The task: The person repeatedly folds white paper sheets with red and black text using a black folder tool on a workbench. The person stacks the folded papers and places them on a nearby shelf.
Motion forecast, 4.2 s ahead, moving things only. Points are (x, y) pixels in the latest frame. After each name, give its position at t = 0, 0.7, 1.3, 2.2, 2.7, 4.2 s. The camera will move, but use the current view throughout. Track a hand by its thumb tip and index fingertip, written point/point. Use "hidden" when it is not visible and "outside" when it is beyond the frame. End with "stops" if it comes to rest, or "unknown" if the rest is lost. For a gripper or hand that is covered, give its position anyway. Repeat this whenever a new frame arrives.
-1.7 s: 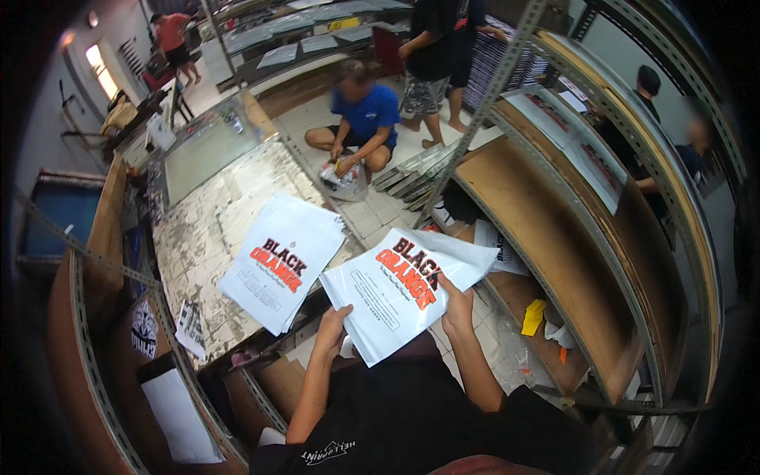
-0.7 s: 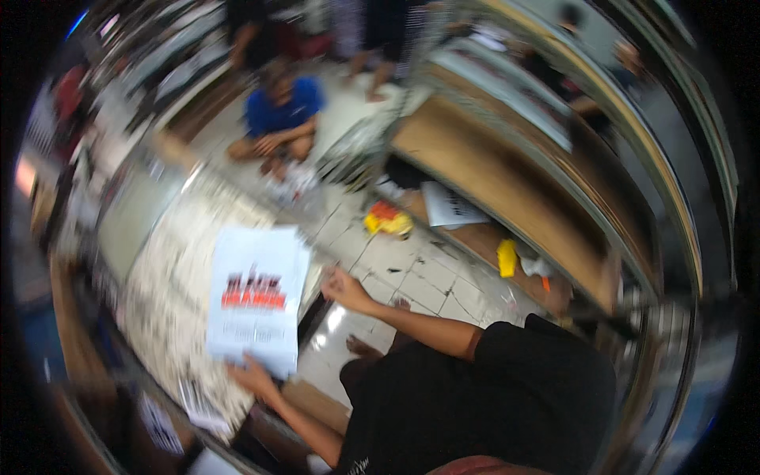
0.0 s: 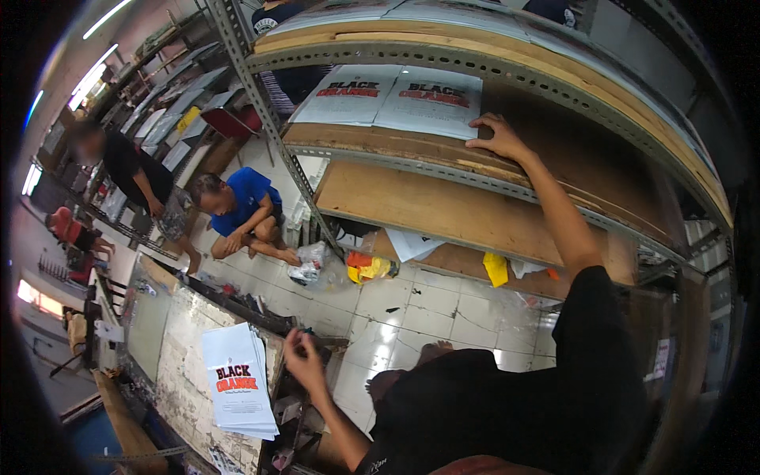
white Black Orange printed bag: (431, 102) (442, 175) (333, 323) (242, 381) (230, 383) (230, 383)
white Black Orange printed bag: (347, 95) (347, 95) (347, 95) (347, 95) (347, 94) (345, 237)
left hand: (305, 337)/(294, 330) (418, 199)/(411, 197) (306, 369)/(303, 367) (240, 425)/(231, 429) (235, 401)/(224, 400) (319, 288)/(318, 283)
right hand: (471, 140)/(474, 126) (490, 220)/(489, 209) (346, 299)/(346, 285) (285, 300)/(285, 278) (360, 130)/(363, 110) (379, 233)/(368, 234)

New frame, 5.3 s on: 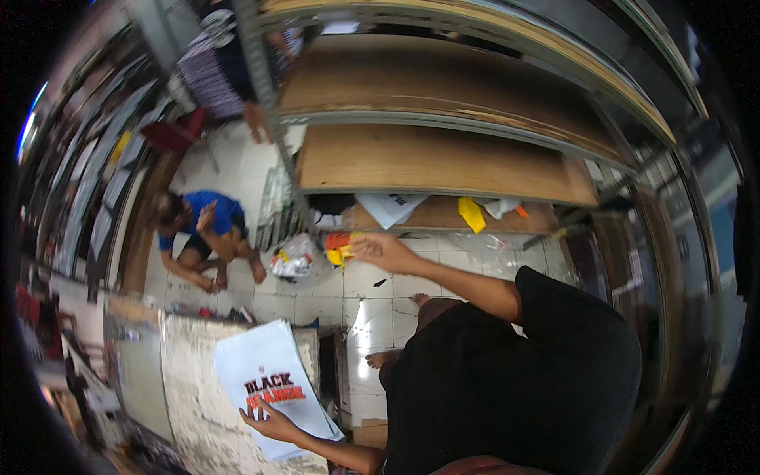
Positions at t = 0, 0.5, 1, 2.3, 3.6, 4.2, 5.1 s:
white Black Orange printed bag: (272, 391) hidden hidden (299, 423) hidden hidden hidden
white Black Orange printed bag: hidden (624, 69) (616, 70) (477, 291) (268, 399) stops
left hand: (257, 400)/(240, 411) (373, 257)/(349, 249) (460, 190)/(444, 175) (463, 306)/(448, 304) (417, 378)/(404, 376) (420, 381)/(417, 380) (583, 141)/(569, 138)
right hand: (354, 259)/(347, 244) (630, 105)/(630, 96) (635, 95)/(632, 92) (506, 256)/(493, 258) (421, 315)/(408, 302) (634, 90)/(633, 80) (616, 72)/(613, 67)

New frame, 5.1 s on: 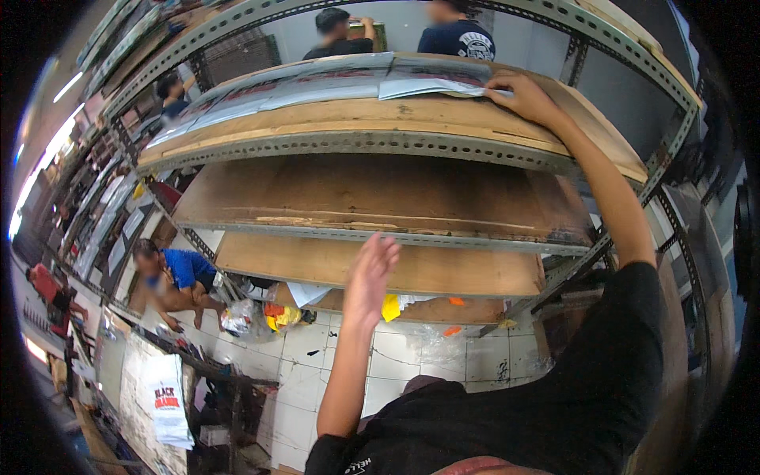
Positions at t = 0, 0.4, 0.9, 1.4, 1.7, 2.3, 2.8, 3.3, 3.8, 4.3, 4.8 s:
white Black Orange printed bag: (437, 78) (416, 163) (263, 322) (182, 403) (172, 412) (169, 405) (169, 405) (169, 405) (169, 405) (169, 405) hidden
white Black Orange printed bag: (332, 81) (332, 81) hidden hidden hidden hidden (332, 75) (322, 83) (252, 234) (196, 405) (165, 412)
left hand: (371, 243)/(383, 234) (416, 199)/(421, 191) (244, 367)/(245, 356) (181, 432)/(182, 434) (181, 441)/(184, 449) (235, 426)/(225, 418) (272, 407)/(262, 394) (301, 303)/(297, 278) (236, 273)/(247, 265) (199, 431)/(200, 430) (181, 442)/(176, 453)
right hand: (490, 97)/(491, 89) (462, 244)/(479, 209) (324, 295)/(323, 288) (181, 368)/(180, 357) (176, 383)/(178, 370) (229, 323)/(226, 312) (363, 92)/(372, 67) (353, 90)/(362, 81) (319, 264)/(337, 242) (205, 376)/(206, 365) (173, 384)/(176, 376)

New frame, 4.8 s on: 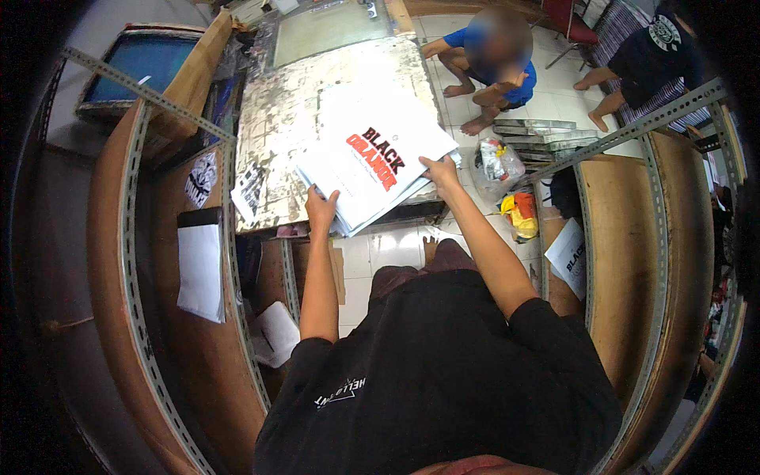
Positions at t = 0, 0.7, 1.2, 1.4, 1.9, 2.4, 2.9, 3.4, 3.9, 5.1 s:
white Black Orange printed bag: (373, 159) (397, 162) (397, 162) (397, 162) (397, 162) hidden hidden hidden hidden hidden
white Black Orange printed bag: hidden hidden hidden hidden (642, 309) (404, 178) (377, 160) (393, 158) (393, 158) hidden
left hand: (339, 190)/(314, 183) (419, 237)/(414, 227) (545, 240)/(546, 225) (662, 314)/(661, 302) (605, 305)/(603, 288) (362, 191)/(354, 178) (340, 180)/(316, 176) (345, 172)/(319, 161) (464, 197)/(463, 175) (375, 225)/(370, 215)

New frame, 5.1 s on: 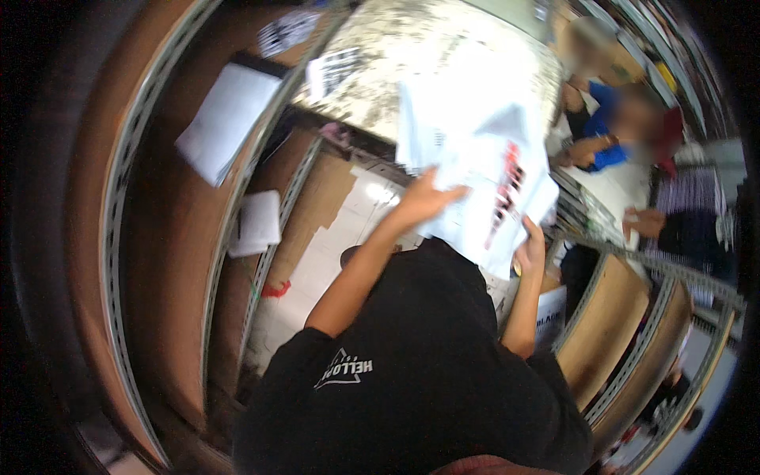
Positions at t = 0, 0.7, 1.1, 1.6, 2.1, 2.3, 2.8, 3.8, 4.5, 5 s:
stack of white printed bags: (457, 125) (455, 135) (464, 134) (470, 103) (475, 75) (471, 76) (477, 100) (463, 117) (464, 125) (468, 82)
white Black Orange printed bag: (496, 196) (459, 131) (466, 129) (473, 100) (477, 78) (474, 80) hidden hidden hidden hidden
left hand: (457, 190)/(452, 175) (409, 138)/(380, 121) (416, 130)/(405, 132) (422, 112)/(408, 110) (422, 91)/(407, 85) (422, 92)/(411, 89) (414, 111)/(418, 103) (415, 104)/(404, 106) (417, 122)/(410, 122) (425, 108)/(413, 104)
right hand: (525, 216)/(519, 205) (504, 136)/(533, 128) (509, 124)/(515, 126) (521, 112)/(524, 115) (526, 92)/(532, 91) (524, 98)/(528, 95) (540, 122)/(536, 109) (505, 110)/(508, 117) (517, 121)/(505, 119) (524, 110)/(534, 108)

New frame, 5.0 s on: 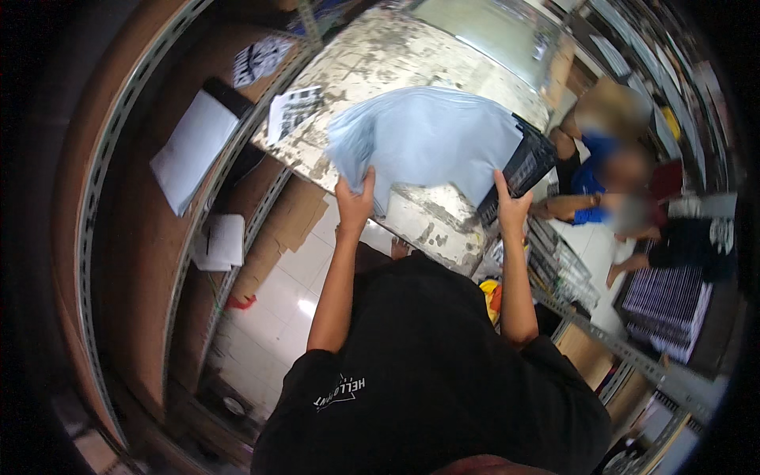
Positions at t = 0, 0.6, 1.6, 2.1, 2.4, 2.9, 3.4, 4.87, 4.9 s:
stack of white printed bags: (433, 140) (442, 142) (415, 196) (408, 176) (421, 160) (399, 160) (394, 165) (406, 195) (406, 195)
left hand: (375, 170)/(366, 162) (381, 156)/(371, 154) (382, 180)/(378, 176) (420, 183)/(390, 160) (425, 203)/(385, 148) (419, 207)/(374, 151) (413, 202)/(387, 156) (375, 188)/(372, 178) (372, 187)/(368, 177)
right hand: (494, 177)/(508, 173) (491, 174)/(498, 173) (440, 181)/(458, 177) (422, 173)/(428, 160) (446, 187)/(458, 148) (389, 191)/(374, 123) (378, 177)/(368, 121) (414, 190)/(413, 184) (426, 188)/(425, 182)

